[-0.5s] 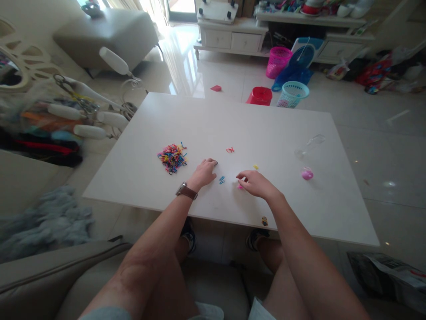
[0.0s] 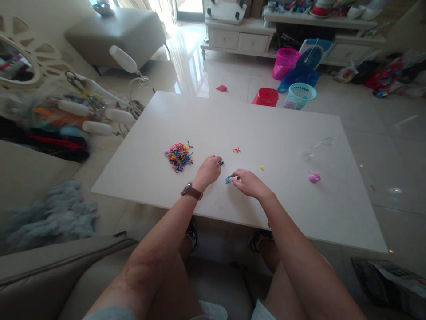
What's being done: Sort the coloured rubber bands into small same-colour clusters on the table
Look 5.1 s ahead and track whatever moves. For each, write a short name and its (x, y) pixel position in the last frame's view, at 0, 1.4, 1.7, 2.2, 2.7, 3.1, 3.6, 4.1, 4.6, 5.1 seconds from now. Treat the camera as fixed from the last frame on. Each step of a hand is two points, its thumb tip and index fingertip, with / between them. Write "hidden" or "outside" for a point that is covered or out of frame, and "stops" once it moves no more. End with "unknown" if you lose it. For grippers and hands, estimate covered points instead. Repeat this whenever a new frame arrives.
yellow rubber band: hidden (190, 162) (218, 165) (262, 169) hidden hidden hidden hidden hidden hidden
left hand: (217, 165)/(224, 162) (171, 142)/(174, 142) (184, 146)/(186, 144) (208, 154)/(209, 151) (216, 161)/(218, 161) (212, 166)/(211, 164) (208, 175)/(201, 172) (203, 171)/(195, 169) (212, 168)/(209, 171) (230, 181)/(228, 183)
right hand: (233, 180)/(230, 179) (192, 172)/(190, 164) (211, 170)/(209, 162) (262, 173)/(261, 167) (260, 176)/(259, 168) (260, 175)/(260, 168) (259, 174)/(258, 169) stops

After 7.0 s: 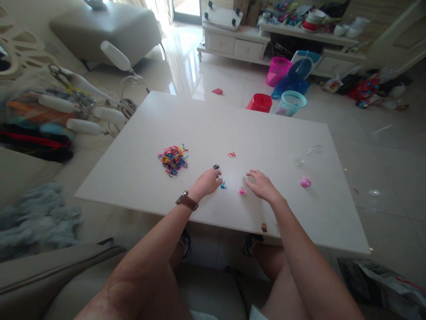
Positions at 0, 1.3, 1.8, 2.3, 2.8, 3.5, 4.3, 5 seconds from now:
pink rubber band: hidden hidden hidden hidden (223, 169) (242, 171) (243, 187) (242, 190)
blue rubber band: hidden hidden hidden hidden (222, 170) (223, 181) stops
left hand: (220, 180)/(221, 177) (217, 170)/(221, 167) (217, 169)/(222, 166) (202, 159)/(207, 155) (224, 171)/(224, 168) (220, 181)/(222, 181) stops
right hand: (248, 181)/(246, 175) (173, 189)/(171, 174) (175, 185)/(174, 171) (193, 173)/(191, 172) (223, 169)/(224, 169) (241, 168)/(241, 168) (247, 188)/(242, 189) (245, 191)/(242, 191)

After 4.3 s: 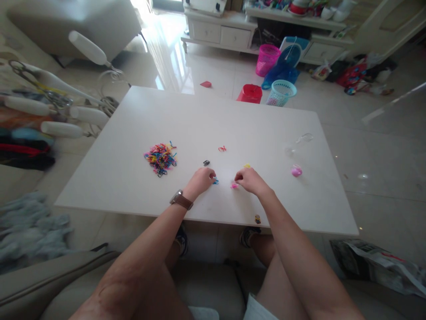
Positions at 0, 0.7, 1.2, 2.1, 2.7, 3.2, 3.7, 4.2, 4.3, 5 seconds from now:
left hand: (214, 179)/(216, 179) (211, 178)/(214, 176) (209, 179)/(215, 177) (164, 173)/(168, 171) (166, 174)/(169, 170) (165, 168)/(166, 164) (164, 167)/(165, 163) (165, 165)/(164, 161) stops
right hand: (239, 182)/(234, 183) (237, 185)/(234, 185) (234, 185)/(231, 183) (234, 179)/(232, 178) (245, 168)/(243, 169) (244, 168)/(243, 170) (244, 168)/(242, 171) stops

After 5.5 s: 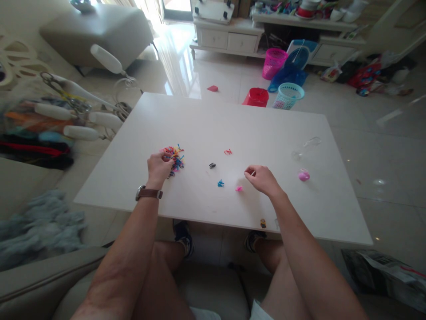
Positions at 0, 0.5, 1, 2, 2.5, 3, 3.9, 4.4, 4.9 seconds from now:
red rubber band: hidden hidden (193, 157) (229, 152) hidden hidden hidden hidden hidden
left hand: (172, 161)/(172, 157) (171, 161)/(170, 156) (194, 158)/(193, 154) (228, 160)/(230, 153) (223, 163)/(227, 158) (224, 175)/(229, 171) (229, 174)/(236, 173) (235, 178)/(240, 177) (234, 178)/(241, 176)
right hand: (247, 174)/(245, 176) (246, 174)/(244, 177) (246, 174)/(244, 177) (249, 176)/(245, 178) (212, 188)/(209, 182) (183, 185)/(177, 172) unknown

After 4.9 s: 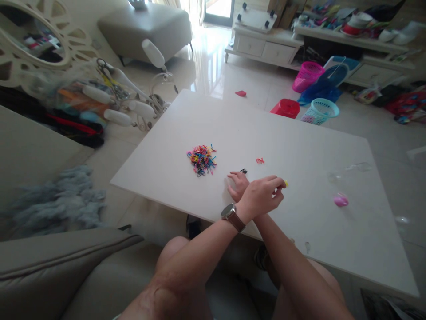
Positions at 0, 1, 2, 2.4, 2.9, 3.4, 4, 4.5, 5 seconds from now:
pink rubber band: hidden (211, 174) (254, 185) (274, 190) (272, 200) hidden hidden hidden hidden
left hand: (277, 191)/(284, 190) (277, 190)/(284, 190) (261, 173)/(267, 171) (260, 177)/(265, 176) (261, 180)/(267, 180) (261, 181)/(266, 181) (215, 168)/(214, 170) unknown
right hand: (227, 186)/(223, 176) (213, 188)/(210, 175) (256, 181)/(249, 178) (278, 191)/(273, 190) (278, 202)/(273, 199) (279, 196)/(274, 193) (281, 189)/(278, 189) stops

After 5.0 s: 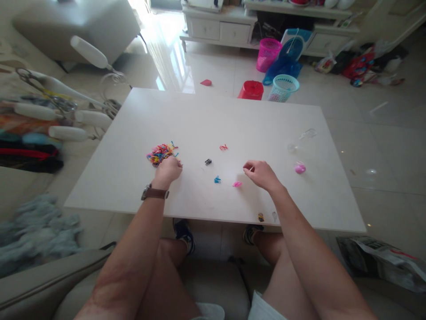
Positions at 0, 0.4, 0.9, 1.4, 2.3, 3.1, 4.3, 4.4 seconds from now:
left hand: (182, 168)/(185, 168) (203, 169)/(209, 164) (199, 171)/(203, 167) (197, 173)/(201, 175) (195, 185)/(199, 185) (223, 179)/(221, 179) (188, 170)/(189, 170) (181, 168)/(181, 167)
right hand: (245, 170)/(243, 171) (243, 170)/(241, 172) (243, 170)/(240, 172) (242, 171)/(240, 173) (239, 175)/(236, 177) (237, 180)/(235, 181) (249, 177)/(244, 176) (249, 176)/(245, 175)

